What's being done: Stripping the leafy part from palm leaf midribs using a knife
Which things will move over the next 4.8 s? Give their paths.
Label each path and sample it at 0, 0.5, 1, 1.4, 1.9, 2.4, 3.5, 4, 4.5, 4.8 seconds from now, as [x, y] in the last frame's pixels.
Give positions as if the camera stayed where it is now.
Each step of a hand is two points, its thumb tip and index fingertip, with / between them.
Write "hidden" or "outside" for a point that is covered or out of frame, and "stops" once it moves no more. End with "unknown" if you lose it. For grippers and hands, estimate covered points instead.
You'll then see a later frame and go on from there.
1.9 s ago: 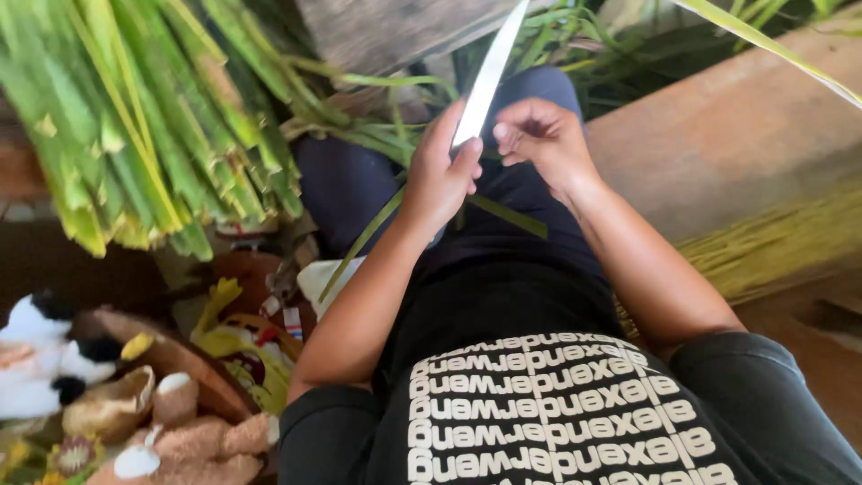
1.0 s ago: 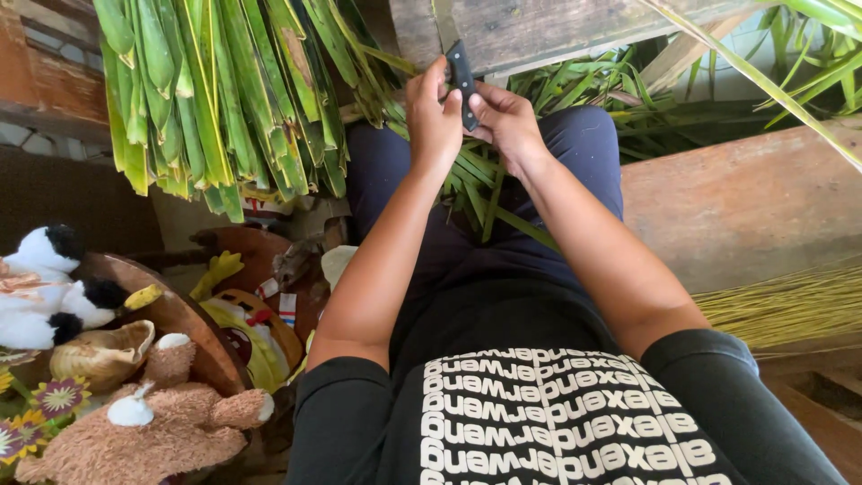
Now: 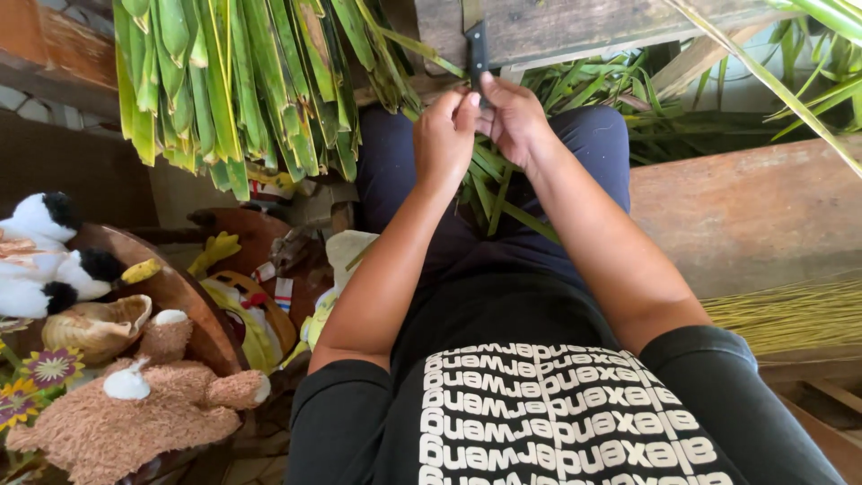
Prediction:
kitchen knife with black handle: [474, 30] [474, 30] [474, 30] [474, 30] [474, 30] [474, 30] [474, 30] [474, 30] [474, 30] [437, 73]
pale green towel: [349, 256] [349, 256] [369, 284] [367, 299] [339, 379] outside [354, 462] [338, 457] [368, 324] [378, 302]
left hand: [473, 100]/[468, 104] [430, 194]/[418, 166] [368, 276]/[362, 258] [358, 262]/[352, 253] [333, 438]/[331, 359] [330, 458]/[337, 448] outside/[283, 483] outside/[278, 483] [378, 302]/[373, 274] [452, 118]/[447, 110]
right hand: [488, 75]/[471, 85] [463, 195]/[434, 191] [402, 247]/[390, 234] [383, 252]/[402, 248] [384, 406]/[368, 396] outside outside [393, 432]/[330, 454] [459, 275]/[436, 278] [476, 265]/[435, 261]

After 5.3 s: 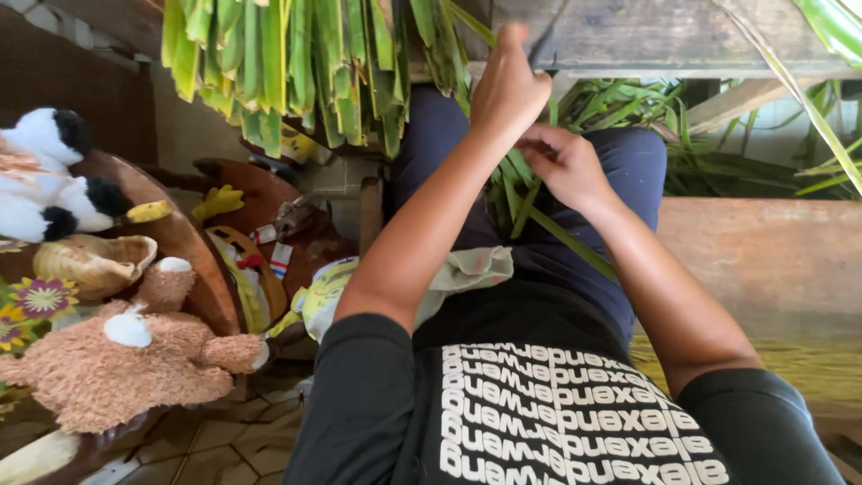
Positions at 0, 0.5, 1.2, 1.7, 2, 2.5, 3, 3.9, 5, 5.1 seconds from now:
kitchen knife with black handle: [541, 43] [441, 34] [403, 53] [386, 89] [422, 17] [426, 45] [483, 68] [536, 85] [538, 106] [541, 104]
browned, mottled palm leaf: hidden hidden hidden hidden hidden [471, 49] [504, 18] [528, 21] [572, 56] [582, 63]
left hand: [531, 77]/[519, 30] [449, 79]/[428, 48] [418, 108]/[395, 77] [399, 152]/[377, 121] [431, 79]/[407, 42] [441, 106]/[417, 74] [476, 121]/[461, 98] [522, 121]/[514, 106] [527, 134]/[522, 130] [528, 137]/[524, 132]
right hand: [531, 158]/[515, 140] [414, 73]/[404, 42] [422, 57]/[419, 52] [423, 58]/[417, 46] [409, 73]/[428, 61] [456, 42]/[455, 34] [526, 47]/[522, 56] [577, 131]/[567, 104] [604, 174]/[617, 149] [610, 182]/[625, 155]

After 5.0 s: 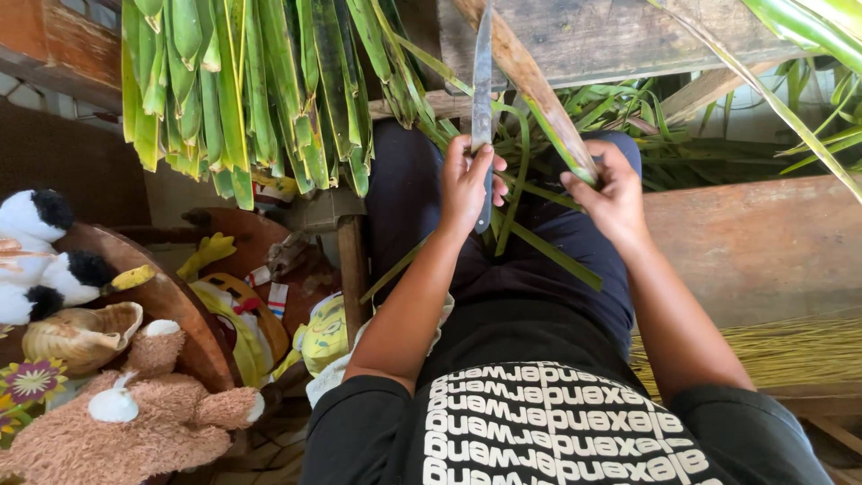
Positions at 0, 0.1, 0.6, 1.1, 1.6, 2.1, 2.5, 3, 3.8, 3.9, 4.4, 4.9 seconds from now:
kitchen knife with black handle: [481, 124] [483, 122] [480, 127] [479, 129] [490, 143] [522, 159] [527, 168] [538, 182] [535, 182] [533, 181] [547, 188] [554, 177]
browned, mottled palm leaf: [519, 65] [529, 71] [567, 60] [581, 56] [512, 76] [497, 82] [503, 85] [518, 92] [524, 97] [522, 93] [532, 88] [539, 90]
left hand: [486, 146]/[483, 142] [487, 149]/[485, 144] [485, 154]/[484, 150] [484, 156]/[482, 151] [497, 171]/[489, 162] [519, 170]/[520, 160] [525, 173]/[506, 142] [534, 188]/[532, 148] [523, 189]/[528, 155] [517, 186]/[526, 155] [548, 189]/[557, 158] [555, 176]/[562, 155]
right hand: [568, 175]/[577, 149] [575, 182]/[586, 154] [597, 184]/[601, 154] [592, 186]/[595, 153] [570, 158]/[547, 163] [539, 157]/[535, 164] [543, 162]/[542, 166] [543, 165]/[545, 166] [553, 168]/[549, 175] [554, 171]/[550, 179] [575, 163]/[570, 175] [578, 166]/[576, 180]

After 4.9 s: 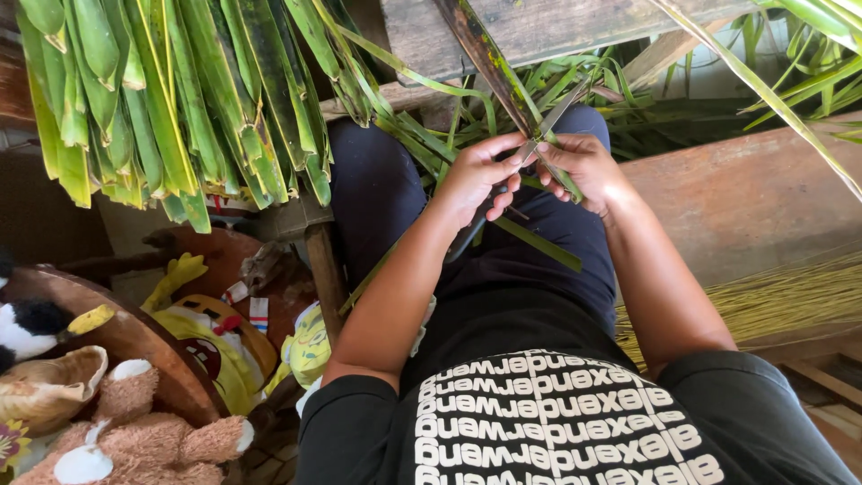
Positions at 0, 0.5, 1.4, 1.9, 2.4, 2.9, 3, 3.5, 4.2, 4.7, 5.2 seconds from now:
kitchen knife with black handle: [519, 159] [516, 150] [493, 143] [486, 139] [492, 140] [495, 140] [491, 135] [499, 145] [504, 148] [516, 152] [497, 142]
browned, mottled palm leaf: [492, 70] [491, 68] [490, 87] [503, 104] [508, 114] [516, 119] [517, 123] [519, 126] [531, 136] [537, 141] [524, 133]
left hand: [519, 159]/[524, 135] [513, 154]/[511, 129] [494, 147]/[490, 114] [486, 136]/[481, 106] [494, 145]/[487, 114] [498, 143]/[492, 115] [491, 139]/[486, 108] [499, 152]/[489, 121] [504, 156]/[496, 124] [516, 160]/[509, 128] [497, 151]/[489, 120]
right hand: [542, 145]/[542, 159] [541, 146]/[539, 161] [520, 131]/[514, 124] [544, 165]/[534, 156] [525, 140]/[516, 129] [543, 168]/[537, 160] [553, 178]/[547, 169] [525, 137]/[518, 130] [556, 180]/[551, 172] [543, 149]/[534, 140] [566, 175]/[557, 169]

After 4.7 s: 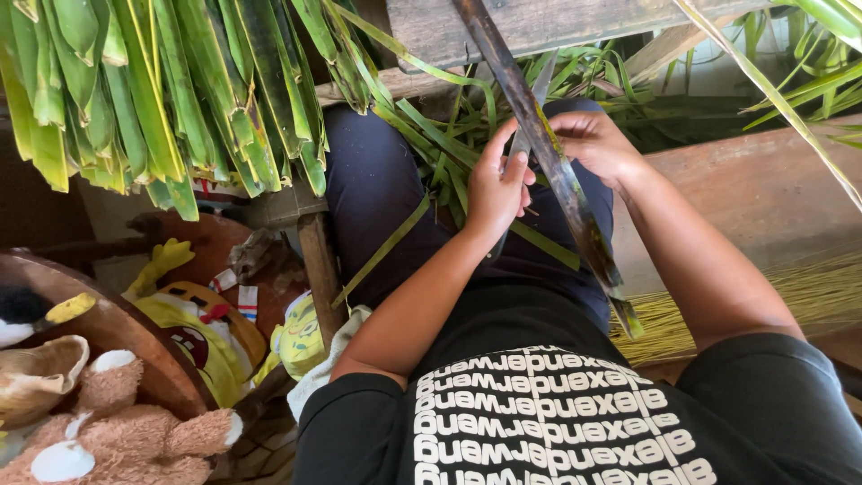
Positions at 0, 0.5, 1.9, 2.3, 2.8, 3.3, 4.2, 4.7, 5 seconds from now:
kitchen knife with black handle: [520, 148] [501, 137] [510, 134] [512, 135] [492, 122] [499, 115] [497, 100] stops
browned, mottled palm leaf: [541, 137] [528, 129] [520, 114] [522, 107] [504, 97] [508, 83] [503, 67] stops
left hand: [519, 157]/[514, 124] [501, 146]/[493, 114] [510, 142]/[499, 113] [512, 142]/[501, 110] [492, 125]/[480, 91] [504, 123]/[493, 82] [503, 109]/[493, 72] [502, 110]/[497, 69] [499, 116]/[500, 76]
right hand: [547, 146]/[538, 137] [568, 173]/[559, 167] [561, 164]/[551, 153] [551, 140]/[545, 139] [553, 152]/[547, 144] [523, 108]/[514, 96] [518, 98]/[509, 83] [518, 96]/[508, 85] [523, 95]/[507, 78]

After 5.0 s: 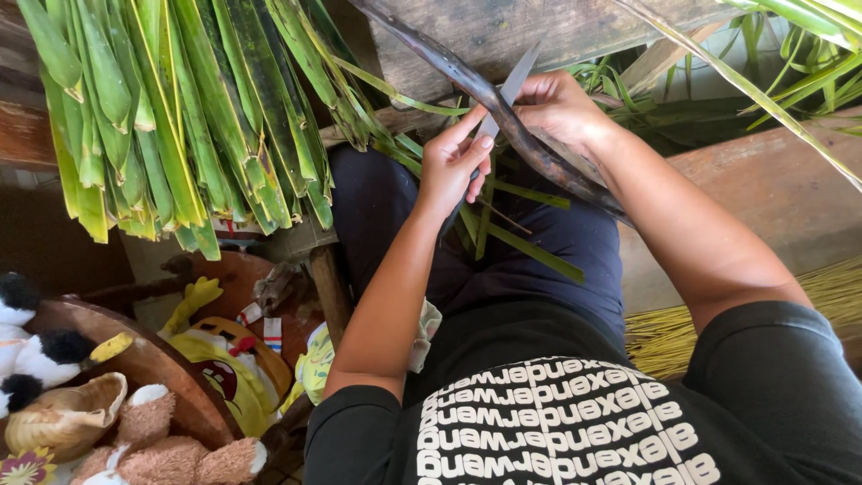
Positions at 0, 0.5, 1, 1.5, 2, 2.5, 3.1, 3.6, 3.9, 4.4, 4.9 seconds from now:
kitchen knife with black handle: [488, 129] [480, 129] [478, 129] [475, 121] [468, 132] [452, 185] [458, 110] [461, 115] [462, 128] [491, 127] [463, 108]
browned, mottled palm leaf: [490, 100] [488, 104] [483, 98] [485, 97] [490, 103] [520, 81] [517, 132] [510, 169] [510, 182] [514, 140] [510, 118]
left hand: [489, 141]/[486, 104] [481, 137]/[480, 105] [480, 138]/[478, 102] [479, 131]/[474, 93] [473, 136]/[466, 102] [461, 181]/[459, 162] [482, 116]/[460, 108] [480, 138]/[466, 123] [493, 138]/[466, 133] [500, 136]/[495, 122] [470, 119]/[469, 102]
right hand: [511, 119]/[494, 104] [512, 123]/[496, 107] [500, 115]/[492, 111] [503, 102]/[497, 102] [506, 100]/[507, 106] [522, 69]/[519, 79] [509, 113]/[498, 110] [524, 90]/[517, 95] [543, 72]/[538, 82] [517, 119]/[523, 115] [542, 151]/[547, 138]

